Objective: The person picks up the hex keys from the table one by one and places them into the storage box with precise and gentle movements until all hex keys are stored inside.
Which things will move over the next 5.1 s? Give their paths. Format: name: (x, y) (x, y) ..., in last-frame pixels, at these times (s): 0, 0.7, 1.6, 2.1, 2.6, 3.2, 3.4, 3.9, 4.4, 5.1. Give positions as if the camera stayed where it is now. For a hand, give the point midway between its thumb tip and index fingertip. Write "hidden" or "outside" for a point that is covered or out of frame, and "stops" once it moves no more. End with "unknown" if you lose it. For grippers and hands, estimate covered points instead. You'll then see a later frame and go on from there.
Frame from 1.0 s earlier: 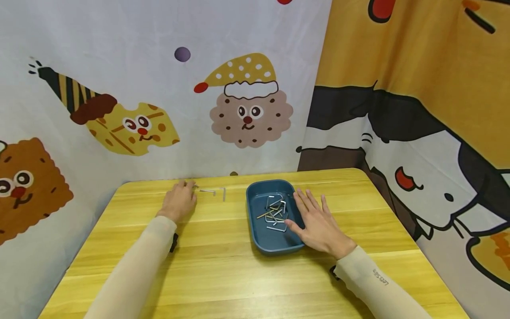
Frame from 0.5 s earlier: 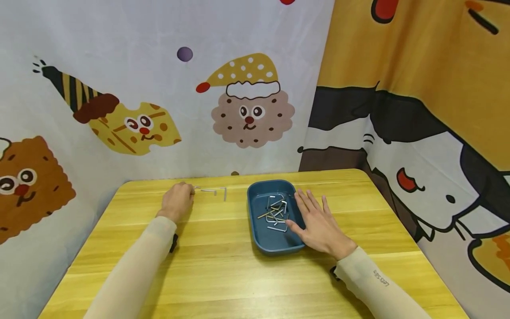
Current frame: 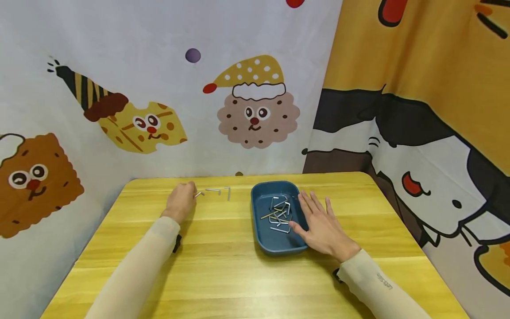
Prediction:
small silver hex key: (198, 194) (204, 193) (238, 191) (245, 191) (260, 189) (274, 192) (278, 197) hidden hidden hidden
left hand: (195, 195) (201, 198) (235, 194) (243, 194) (257, 191) (274, 192) (278, 195) (285, 202) (276, 195) (228, 190)

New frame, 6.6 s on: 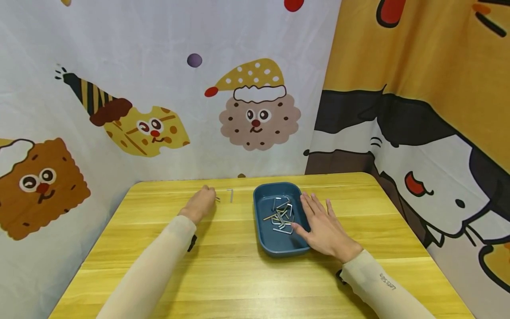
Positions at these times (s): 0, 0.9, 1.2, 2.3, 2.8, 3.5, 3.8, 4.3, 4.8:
small silver hex key: (218, 198) (232, 189) (236, 187) (272, 187) (282, 195) hidden hidden hidden hidden
left hand: (212, 199) (230, 190) (234, 187) (273, 187) (283, 193) (291, 206) (294, 206) (291, 200) (266, 186)

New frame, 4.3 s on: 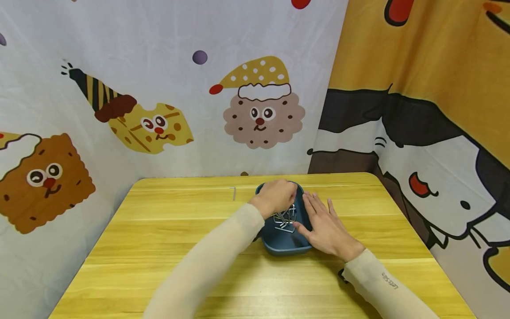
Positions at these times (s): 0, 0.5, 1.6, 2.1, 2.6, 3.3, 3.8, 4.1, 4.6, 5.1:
small silver hex key: (234, 193) (234, 193) hidden hidden hidden (235, 189) (239, 185) (243, 183) (254, 179) (266, 179)
left hand: (294, 199) (269, 184) (236, 193) (236, 193) (235, 197) (235, 194) (238, 189) (242, 186) (251, 182) (264, 181)

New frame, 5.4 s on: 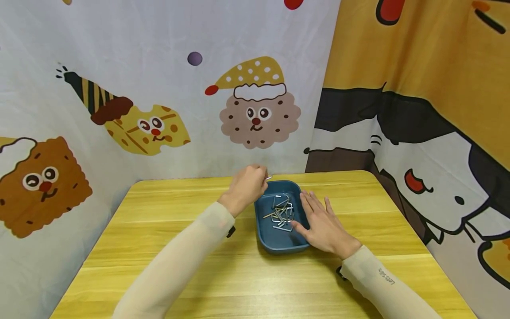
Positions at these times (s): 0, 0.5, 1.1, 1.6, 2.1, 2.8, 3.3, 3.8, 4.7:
small silver hex key: (269, 178) (276, 182) (284, 187) hidden hidden hidden hidden hidden hidden
left hand: (267, 180) (275, 183) (282, 189) (287, 196) (289, 198) (292, 199) (291, 199) (285, 199) unknown

